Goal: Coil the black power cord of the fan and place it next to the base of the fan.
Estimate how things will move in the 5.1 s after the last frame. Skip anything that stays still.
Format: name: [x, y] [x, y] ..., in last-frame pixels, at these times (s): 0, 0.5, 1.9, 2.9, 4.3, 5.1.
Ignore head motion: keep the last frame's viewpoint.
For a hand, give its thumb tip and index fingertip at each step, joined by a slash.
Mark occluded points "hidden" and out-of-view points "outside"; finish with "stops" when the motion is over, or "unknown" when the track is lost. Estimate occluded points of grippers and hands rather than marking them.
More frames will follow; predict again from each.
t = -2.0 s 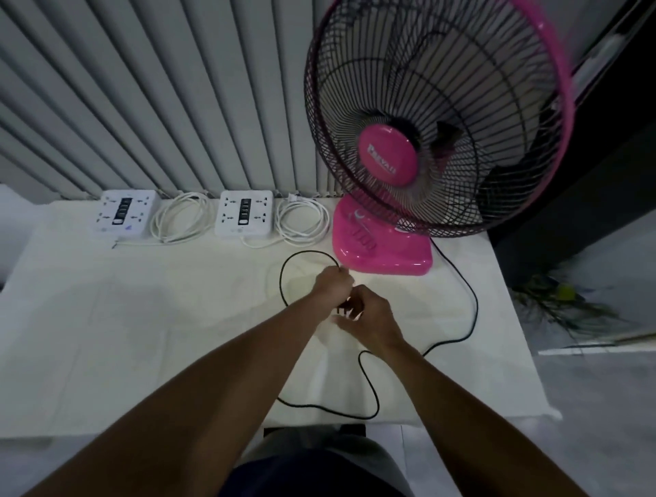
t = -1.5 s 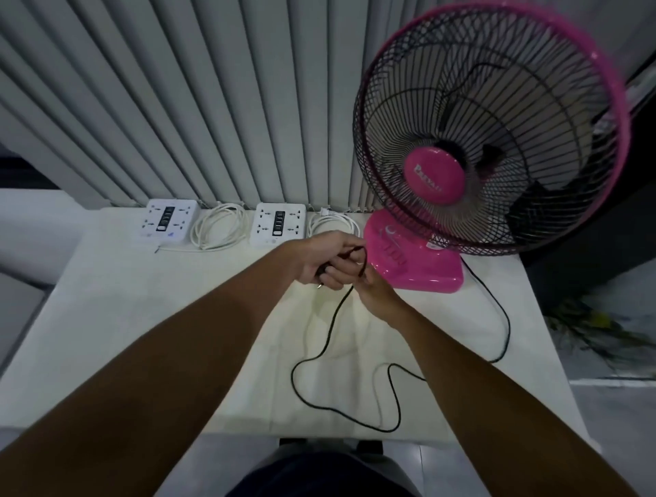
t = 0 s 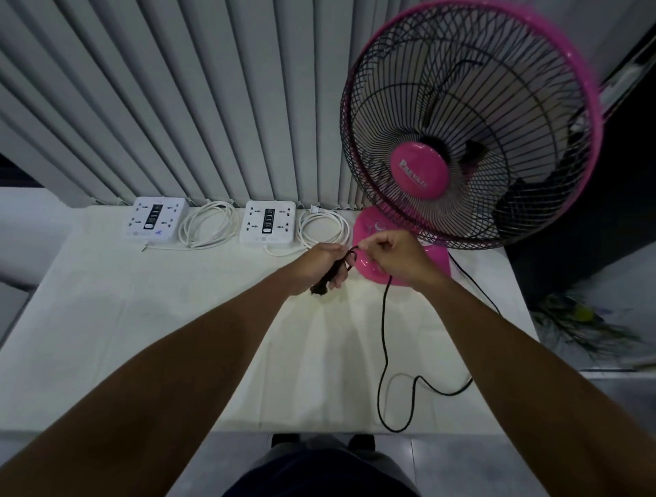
black fan power cord: [384, 313] [370, 301] [350, 274] [344, 256] [340, 249] [319, 250]
left hand: [343, 246]/[349, 266] [339, 246]/[335, 255] [342, 243]/[343, 261] [331, 232]/[329, 243] [327, 222]/[323, 230] [325, 218]/[328, 230]
right hand: [364, 244]/[361, 249] [352, 244]/[356, 249] [344, 253]/[344, 240] [376, 259]/[368, 267] [358, 257]/[357, 253] [328, 270]/[333, 278]

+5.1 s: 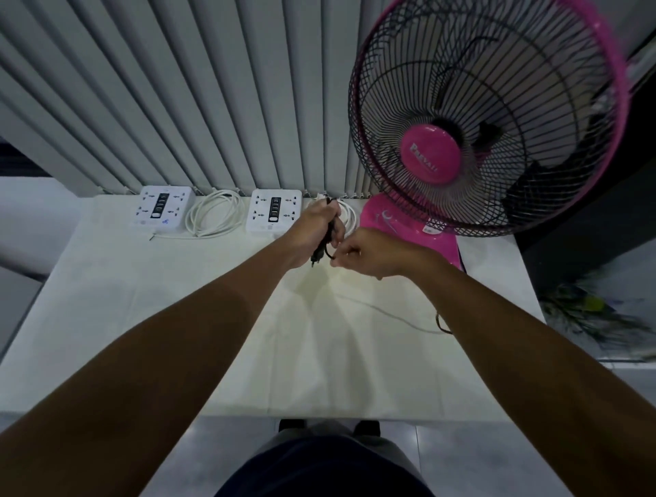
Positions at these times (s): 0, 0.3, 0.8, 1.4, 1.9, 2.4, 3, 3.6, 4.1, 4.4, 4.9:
black fan power cord: [327, 238] [339, 249] [339, 232] [350, 257] [377, 268] [404, 262] [427, 283] [483, 278] [470, 284] [477, 281] [495, 266]
left hand: [332, 205]/[336, 217] [344, 224]/[347, 240] [321, 214]/[324, 217] [355, 224]/[352, 238] [376, 234]/[375, 258] [397, 233]/[404, 234] [429, 255]/[433, 264] [477, 266]/[482, 276] [471, 240]/[474, 270] [490, 247]/[479, 275] [466, 264]/[470, 262]
right hand: [336, 258]/[340, 266] [342, 232]/[350, 236] [368, 243]/[358, 220] [362, 264]/[356, 266] [399, 250]/[389, 251] [430, 286]/[413, 270] [444, 291]/[439, 288] [477, 289]/[485, 261] [479, 274]/[470, 253] [486, 267]/[480, 272] [506, 261]/[505, 268]

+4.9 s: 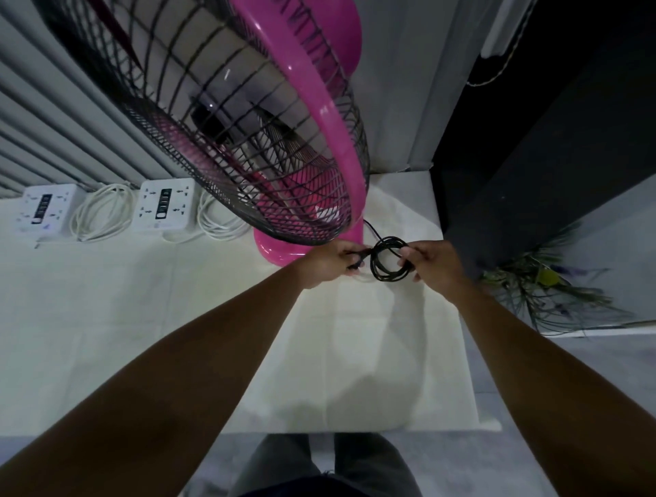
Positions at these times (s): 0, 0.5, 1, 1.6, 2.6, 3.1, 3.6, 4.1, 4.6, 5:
black fan power cord: [388, 258] [391, 261] [387, 268] [381, 270] [389, 274] [394, 269] [406, 266] [408, 268] [405, 265] [406, 258]
left hand: [353, 259]/[364, 255] [365, 244]/[369, 242] [390, 282]/[389, 269] [387, 267]/[366, 265] [394, 273]/[366, 275] [397, 273]/[359, 261] [404, 267]/[377, 266] [409, 256]/[391, 273] [397, 248]/[400, 272] [398, 235]/[396, 254]
right hand: [404, 251]/[399, 261] [404, 252]/[405, 267] [398, 259]/[397, 269] [391, 262]/[391, 273] [401, 263]/[407, 275] [410, 257]/[407, 266] [415, 254]/[408, 256] [420, 261]/[406, 256] [398, 281]/[404, 247] [413, 256]/[409, 246]

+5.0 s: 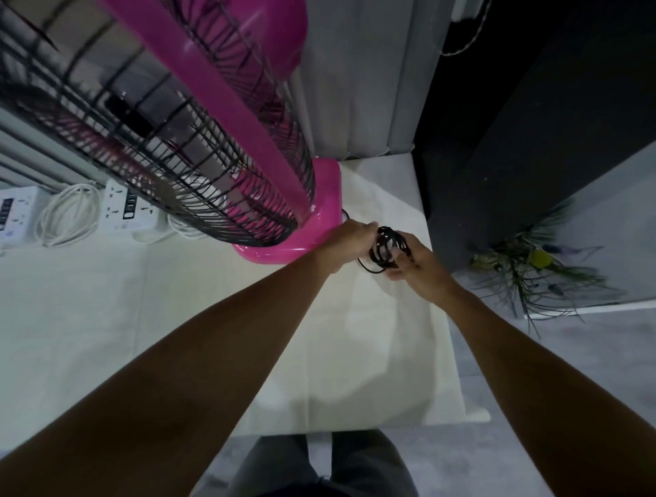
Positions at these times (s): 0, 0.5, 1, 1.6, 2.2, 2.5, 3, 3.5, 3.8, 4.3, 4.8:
black fan power cord: [385, 249] [391, 238] [389, 235] [389, 235] [387, 236] [384, 238] [385, 242] [383, 241] [391, 242] [383, 246] [384, 241]
left hand: [376, 225]/[375, 245] [380, 262]/[385, 250] [377, 255]/[392, 242] [373, 256]/[393, 254] [386, 268]/[391, 266] [382, 267]/[395, 264] [379, 264]/[400, 248] [389, 275]/[400, 249] [376, 272]/[383, 238] [359, 283]/[361, 245] [368, 284]/[368, 244]
right hand: [393, 246]/[389, 235] [409, 230]/[391, 218] [390, 226]/[404, 207] [407, 230]/[401, 229] [392, 230]/[396, 237] [387, 219]/[393, 219] [377, 203]/[382, 203] [397, 231]/[399, 206] [393, 241]/[399, 211] [373, 261]/[390, 223] [382, 249]/[392, 219]

